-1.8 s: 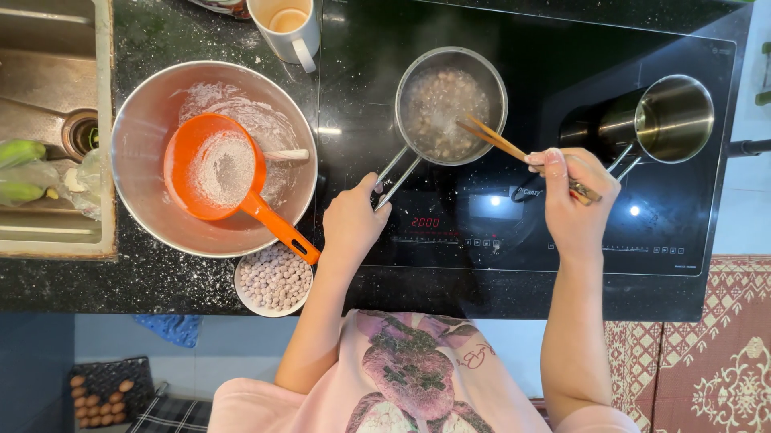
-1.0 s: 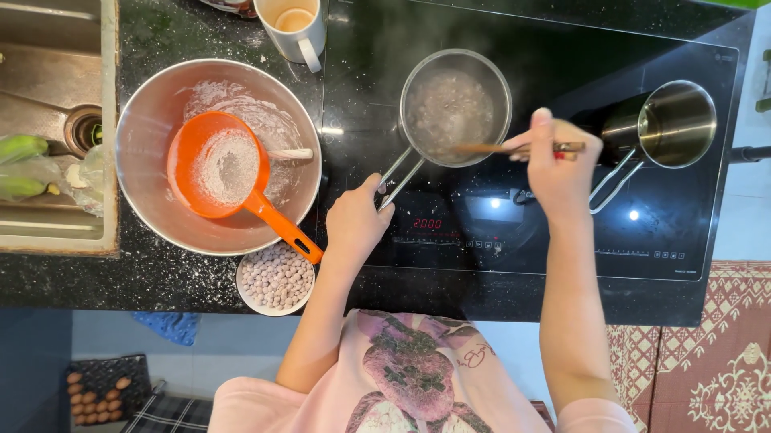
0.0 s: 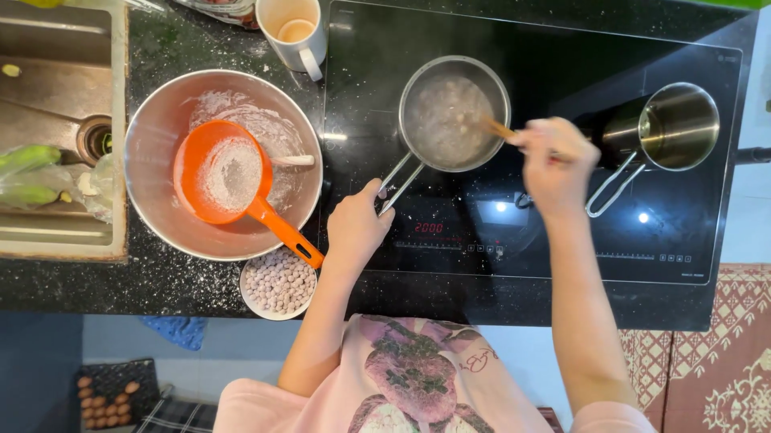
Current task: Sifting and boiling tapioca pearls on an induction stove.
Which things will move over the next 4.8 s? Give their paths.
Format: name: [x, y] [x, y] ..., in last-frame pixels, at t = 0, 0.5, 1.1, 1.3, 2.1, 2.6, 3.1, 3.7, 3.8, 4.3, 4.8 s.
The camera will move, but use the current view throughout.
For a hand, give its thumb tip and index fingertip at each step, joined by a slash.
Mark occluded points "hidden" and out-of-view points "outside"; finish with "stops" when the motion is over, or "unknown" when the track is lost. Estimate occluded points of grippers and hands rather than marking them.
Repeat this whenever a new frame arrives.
pair of wooden chopsticks: [520, 140] [514, 143] [525, 143] [487, 143] [518, 130] [502, 148] [482, 141] [527, 128] [528, 128] [503, 160] [501, 122]
right hand: [537, 124]/[519, 135] [544, 105]/[516, 134] [550, 113]/[521, 135] [492, 135]/[480, 142] [531, 108]/[517, 125] [521, 120]/[500, 140] [486, 140]/[475, 145] [548, 115]/[531, 127] [540, 121]/[529, 130] [512, 132]/[499, 155] [503, 119]/[497, 117]

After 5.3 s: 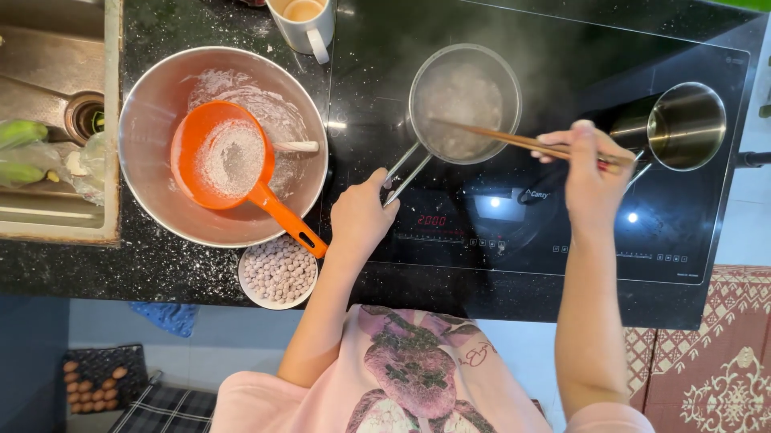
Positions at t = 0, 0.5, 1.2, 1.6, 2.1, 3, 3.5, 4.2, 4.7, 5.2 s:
pair of wooden chopsticks: [532, 143] [558, 158] [555, 160] [555, 161] [558, 162] [568, 168] [563, 165] [521, 140] [527, 116] [518, 136]
right hand: [584, 122]/[551, 135] [608, 153]/[577, 153] [597, 155]/[571, 155] [595, 156]/[570, 156] [599, 158]/[575, 157] [616, 167]/[588, 168] [605, 163]/[579, 163] [529, 104]/[507, 128] [540, 101]/[524, 113] [541, 115]/[519, 129]

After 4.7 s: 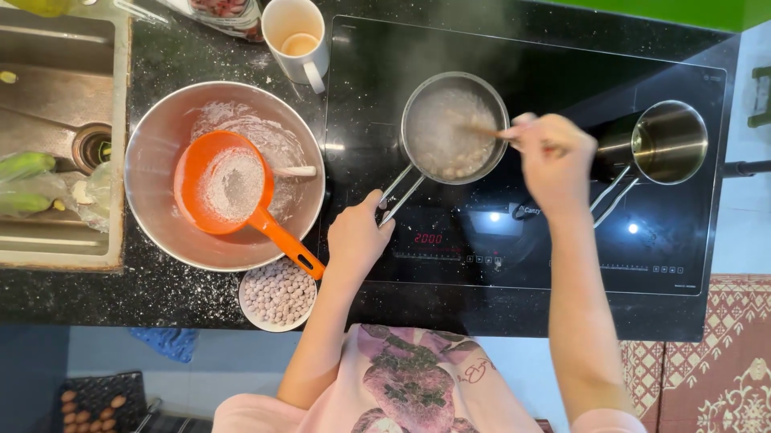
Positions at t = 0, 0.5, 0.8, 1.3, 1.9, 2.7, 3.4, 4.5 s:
pair of wooden chopsticks: [512, 137] [505, 156] [494, 165] [507, 138] [514, 119] [522, 139] [526, 158] [483, 160]
right hand: [524, 123]/[509, 135] [525, 136]/[506, 150] [512, 149]/[494, 159] [505, 128]/[496, 132] [510, 90]/[508, 113] [519, 102]/[512, 127] [521, 135]/[514, 151] [495, 151]/[478, 159]

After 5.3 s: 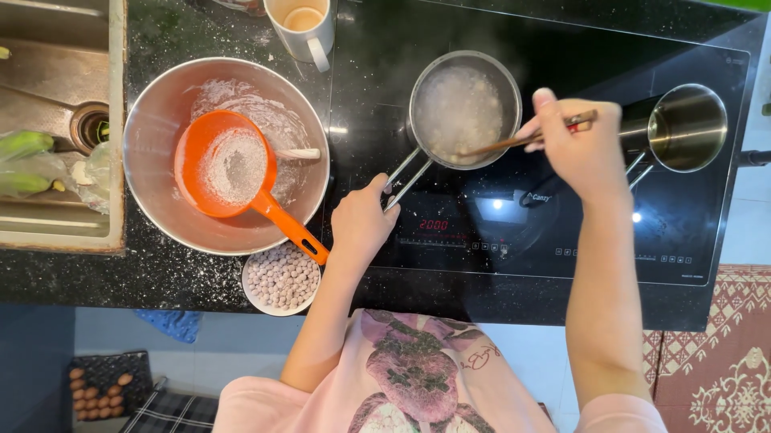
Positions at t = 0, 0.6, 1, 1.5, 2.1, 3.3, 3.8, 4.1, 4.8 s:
pair of wooden chopsticks: [528, 137] [517, 108] [506, 117] [523, 130] [524, 149] [526, 145] [536, 146] [538, 147] [534, 124]
left hand: [397, 208]/[386, 192] [396, 207]/[385, 191] [396, 208]/[385, 192] [411, 213]/[392, 169] [457, 259]/[465, 225] [420, 256]/[423, 226] [433, 256]/[437, 227] [445, 250]/[453, 217] [403, 193]/[391, 162]
right hand: [539, 93]/[522, 123] [523, 96]/[510, 104] [509, 108]/[497, 115] [534, 115]/[520, 123] [530, 137]/[520, 142] [546, 127]/[528, 139] [556, 129]/[538, 138] [565, 131]/[544, 142] [549, 111]/[532, 116]

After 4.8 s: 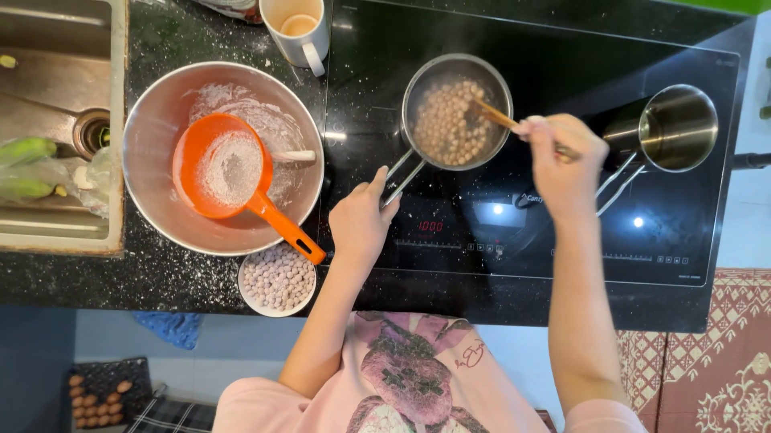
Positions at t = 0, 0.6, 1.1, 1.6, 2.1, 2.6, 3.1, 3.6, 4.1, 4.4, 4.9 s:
pair of wooden chopsticks: [524, 130] [531, 129] [499, 149] [510, 124] [528, 144] [496, 134] [502, 141] [500, 125] [523, 141] [514, 141] [505, 118]
right hand: [539, 118]/[523, 123] [558, 94]/[529, 118] [510, 134]/[490, 148] [518, 123]/[502, 125] [560, 108]/[530, 134] [508, 121]/[494, 126] [523, 108]/[501, 131] [508, 122]/[497, 123] [549, 105]/[525, 131] [533, 101]/[512, 131] [511, 100]/[498, 122]

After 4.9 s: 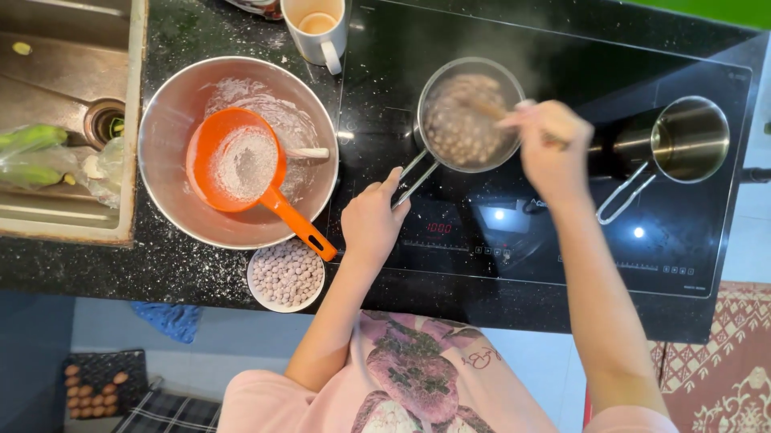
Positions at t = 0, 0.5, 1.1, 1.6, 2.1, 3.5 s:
pair of wooden chopsticks: [516, 123] [529, 142] [521, 140] [507, 137] [537, 131] [513, 137]
left hand: [407, 203]/[397, 167] [405, 201]/[395, 165] [403, 201]/[394, 166] [404, 200]/[395, 164] [405, 199]/[395, 165] [252, 188]/[220, 165]
right hand: [523, 104]/[508, 126] [543, 104]/[526, 131] [538, 111]/[517, 130] [506, 134]/[494, 136] [562, 99]/[535, 121] [518, 125]/[510, 137]

